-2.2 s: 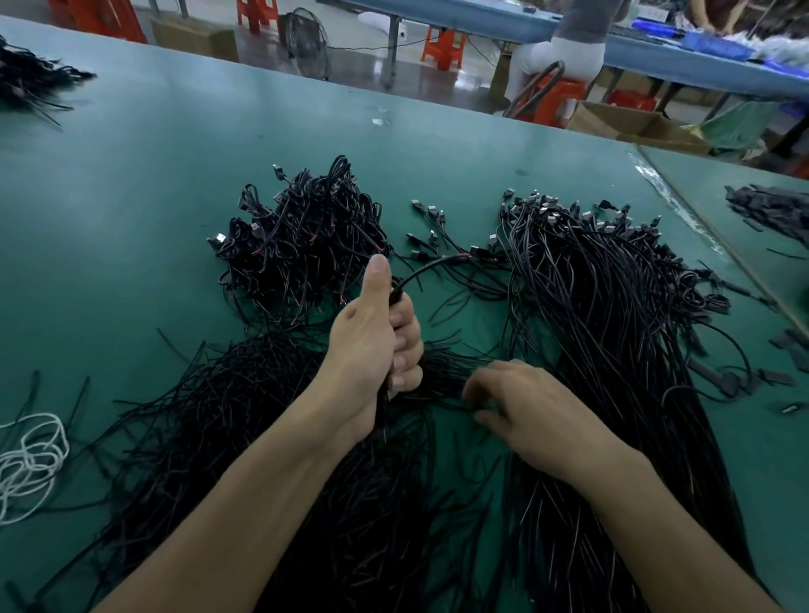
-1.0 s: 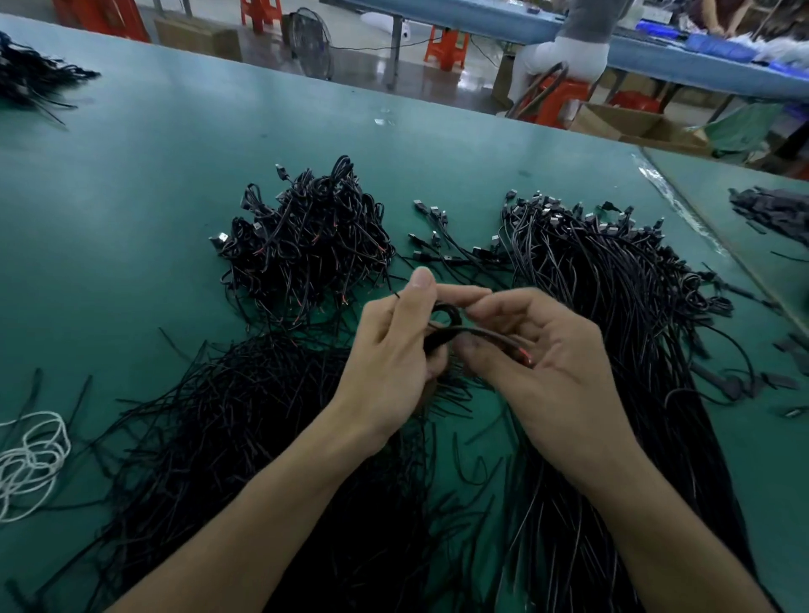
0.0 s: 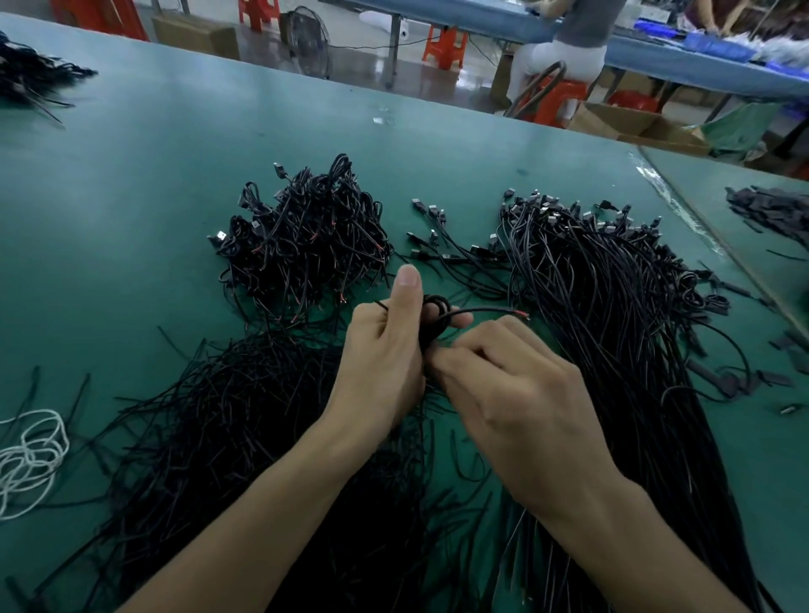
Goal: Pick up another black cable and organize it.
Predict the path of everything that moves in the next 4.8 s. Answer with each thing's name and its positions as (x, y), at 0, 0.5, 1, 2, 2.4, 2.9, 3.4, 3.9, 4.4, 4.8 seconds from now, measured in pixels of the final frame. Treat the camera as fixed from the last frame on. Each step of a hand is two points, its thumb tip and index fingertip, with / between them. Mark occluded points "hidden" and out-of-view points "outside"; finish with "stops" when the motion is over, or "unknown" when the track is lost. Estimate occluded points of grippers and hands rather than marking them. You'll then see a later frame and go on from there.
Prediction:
black USB cable: (430, 329) (415, 395) (436, 405) (492, 301) (474, 328) (493, 332) (453, 322) (487, 326) (502, 346) (487, 334)
black twist tie: (407, 329) (434, 344) (443, 392) (495, 313) (478, 333) (500, 333) (469, 326) (490, 338) stops
left hand: (414, 262)/(461, 346) (470, 322)/(441, 382) (496, 458)/(471, 445) (485, 316)/(480, 290) (442, 277)/(477, 272) (501, 346)/(469, 347) (440, 280)/(475, 331) (489, 341)/(489, 309) (527, 379)/(478, 405) (501, 351)/(484, 375)
right hand: (441, 358)/(439, 363) (444, 366)/(443, 372) (450, 389)/(442, 390) (506, 313)/(537, 320) (488, 339)/(519, 343) (503, 313)/(534, 328) (467, 319)/(492, 323) (498, 336)/(525, 339) (508, 323)/(548, 338) (499, 330)/(545, 347)

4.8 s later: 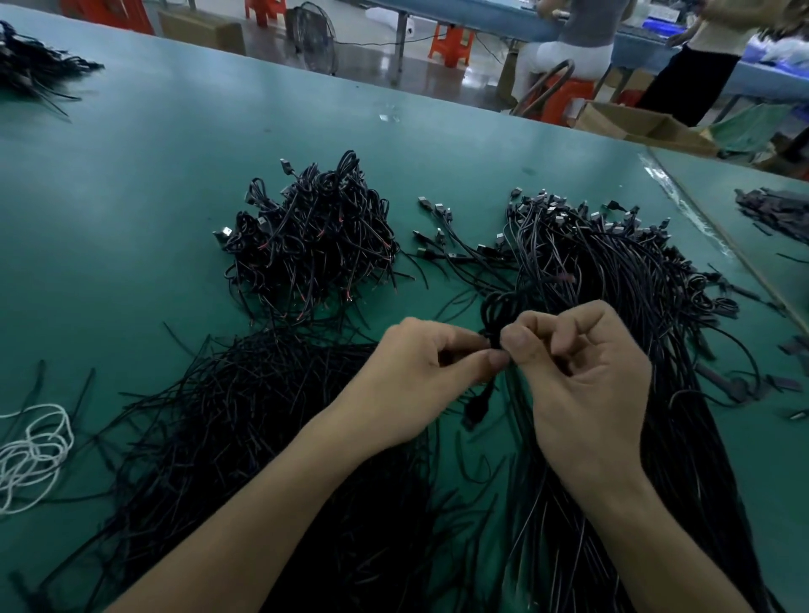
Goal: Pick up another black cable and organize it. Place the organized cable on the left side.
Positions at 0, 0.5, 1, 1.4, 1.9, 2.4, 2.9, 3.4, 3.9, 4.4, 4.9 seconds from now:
black USB cable: (496, 335) (467, 355) (398, 259) (287, 186) hidden hidden hidden hidden hidden hidden hidden
black USB cable: hidden hidden hidden (527, 327) (455, 310) (491, 321) (480, 339) (481, 349) (426, 324) (432, 342) (474, 382)
black twist tie: (498, 344) (484, 359) hidden hidden hidden hidden hidden hidden hidden hidden hidden
left hand: (510, 352)/(492, 376) (502, 353)/(493, 333) (417, 262)/(400, 221) (298, 175)/(289, 176) (474, 323)/(486, 326) (462, 289)/(450, 344) (488, 281)/(513, 354) (491, 308)/(499, 395) (443, 267)/(479, 271) (467, 252)/(482, 322) (500, 336)/(494, 405)
right hand: (508, 330)/(556, 349) (489, 362)/(523, 362) (498, 333)/(507, 321) (532, 321)/(524, 328) (483, 305)/(467, 325) (537, 356)/(521, 346) (486, 340)/(469, 364) (494, 325)/(494, 334) (446, 384)/(451, 415) (491, 323)/(472, 354) (487, 381)/(489, 391)

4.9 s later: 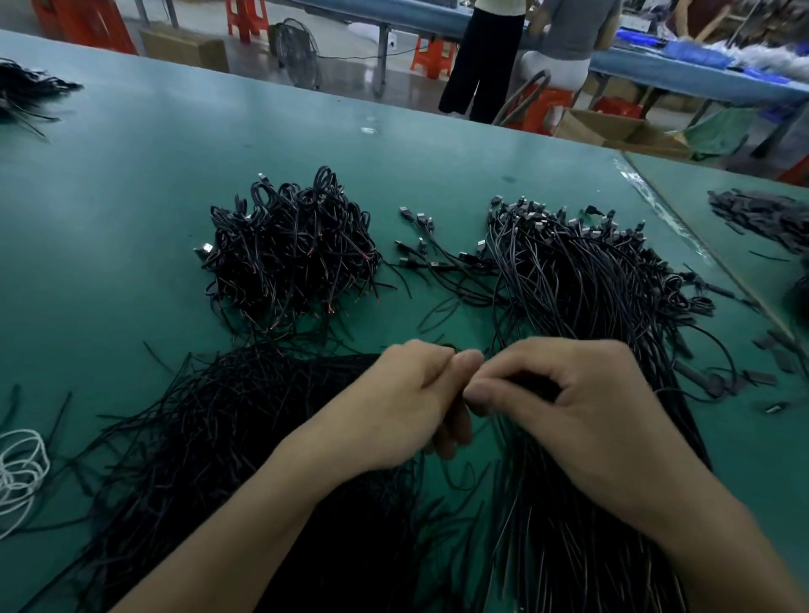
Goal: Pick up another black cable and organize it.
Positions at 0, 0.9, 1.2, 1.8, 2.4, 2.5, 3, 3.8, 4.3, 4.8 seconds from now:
black USB cable: (453, 392) (451, 396) (402, 341) (372, 309) (382, 320) (383, 320) (414, 342) (431, 395) (432, 397) (433, 402)
black twist tie: hidden hidden hidden hidden (458, 381) (472, 368) (419, 336) (436, 344) (432, 386) (434, 394)
left hand: (478, 345)/(474, 414) (457, 326)/(505, 364) (403, 290)/(427, 360) (365, 265)/(367, 340) (384, 282)/(382, 323) (386, 282)/(384, 326) (417, 280)/(474, 302) (490, 349)/(465, 396) (463, 426)/(460, 431) (472, 432)/(466, 433)
right hand: (464, 392)/(465, 401) (455, 351)/(464, 351) (495, 295)/(467, 322) (441, 383)/(452, 375) (460, 380)/(463, 383) (482, 366)/(483, 371) (449, 345)/(440, 346) (452, 351)/(452, 355) (457, 402)/(436, 390) (443, 401)/(438, 407)

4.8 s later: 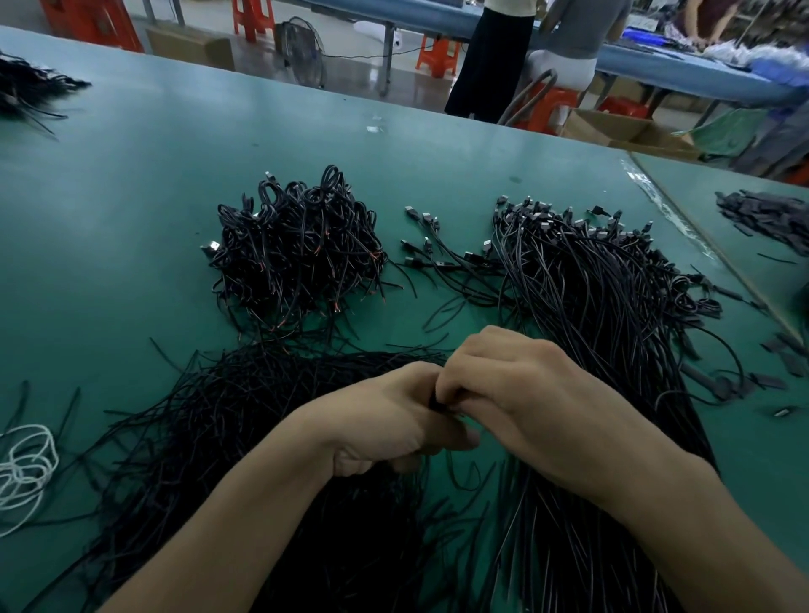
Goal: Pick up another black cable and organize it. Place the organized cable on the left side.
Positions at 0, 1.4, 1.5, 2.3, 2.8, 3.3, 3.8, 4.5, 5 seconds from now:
black USB cable: (439, 402) (469, 362) (478, 351) (465, 356) (467, 325) (438, 359) (281, 178) (160, 267) (160, 267)
black USB cable: hidden hidden hidden hidden hidden hidden hidden (455, 345) (465, 330)
black twist tie: (440, 394) (486, 349) (489, 341) (479, 346) (471, 333) (454, 367) hidden hidden hidden
left hand: (477, 433)/(471, 434) (496, 365)/(470, 338) (502, 377)/(470, 355) (495, 362)/(458, 342) (446, 313)/(474, 345) (453, 372)/(447, 339) (314, 189)/(286, 166) (456, 338)/(475, 305) (449, 313)/(429, 336)
right hand: (449, 401)/(444, 407) (484, 339)/(530, 351) (494, 324)/(532, 342) (478, 341)/(516, 348) (480, 321)/(499, 345) (449, 374)/(484, 368) (501, 348)/(509, 346) (435, 341)/(431, 361) (511, 357)/(505, 367)

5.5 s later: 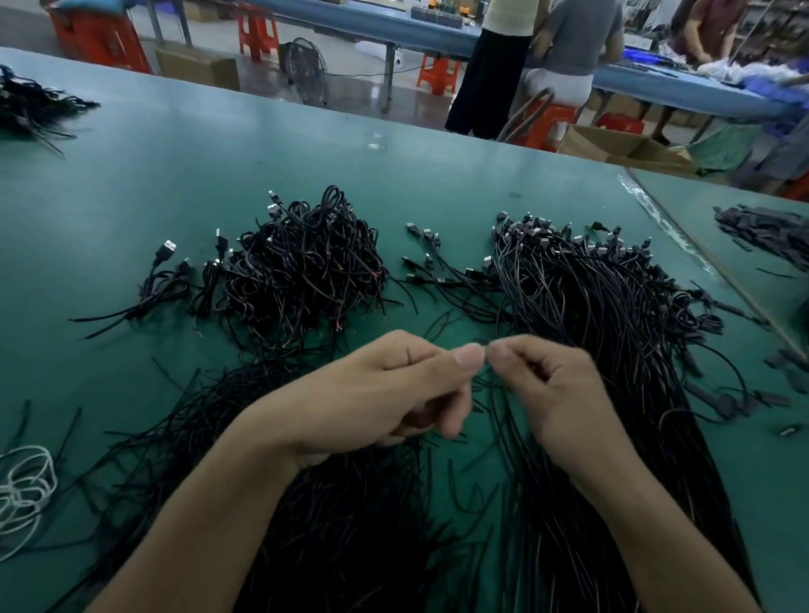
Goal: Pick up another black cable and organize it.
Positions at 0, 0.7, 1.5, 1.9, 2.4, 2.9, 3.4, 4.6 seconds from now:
black USB cable: (480, 363) (449, 370) (440, 374) (414, 339) (463, 406) (441, 404) (395, 359) (435, 373)
left hand: (477, 338)/(451, 429) (470, 315)/(452, 400) (469, 317)/(452, 405) (429, 297)/(456, 283) (490, 345)/(445, 417) (460, 325)/(499, 381) (399, 284)/(403, 354) (449, 338)/(443, 369)
right hand: (488, 341)/(471, 360) (480, 343)/(470, 359) (467, 349)/(479, 363) (413, 423)/(393, 424) (467, 390)/(479, 392) (453, 351)/(462, 355) (464, 399)/(468, 389) (528, 345)/(525, 362)

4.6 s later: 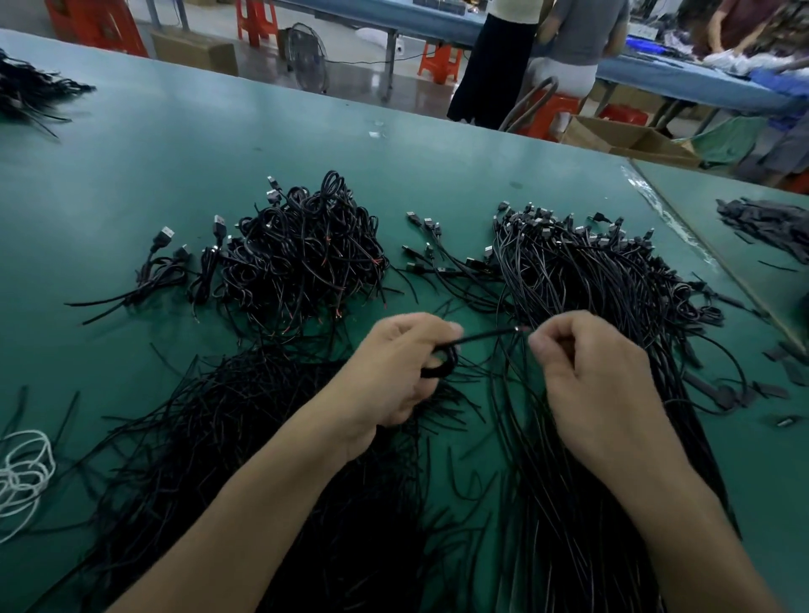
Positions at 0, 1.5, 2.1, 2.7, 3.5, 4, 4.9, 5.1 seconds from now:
black USB cable: (437, 360) (461, 407) (448, 401) (482, 314) (464, 352) (509, 336) (464, 363) (457, 346)
black twist tie: (527, 341) (458, 379) (464, 372) (492, 323) (473, 356) (519, 331) (485, 370) (473, 362)
left hand: (451, 325)/(445, 356) (484, 427)/(495, 442) (465, 400)/(461, 391) (500, 334)/(505, 304) (441, 275)/(438, 297) (537, 379)/(530, 419) (489, 382)/(497, 365) (469, 360)/(476, 329)
right hand: (531, 333)/(528, 350) (457, 392)/(438, 352) (472, 373)/(469, 374) (503, 311)/(496, 318) (467, 349)/(454, 359) (524, 303)/(519, 317) (485, 369)/(476, 390) (475, 362)/(469, 384)

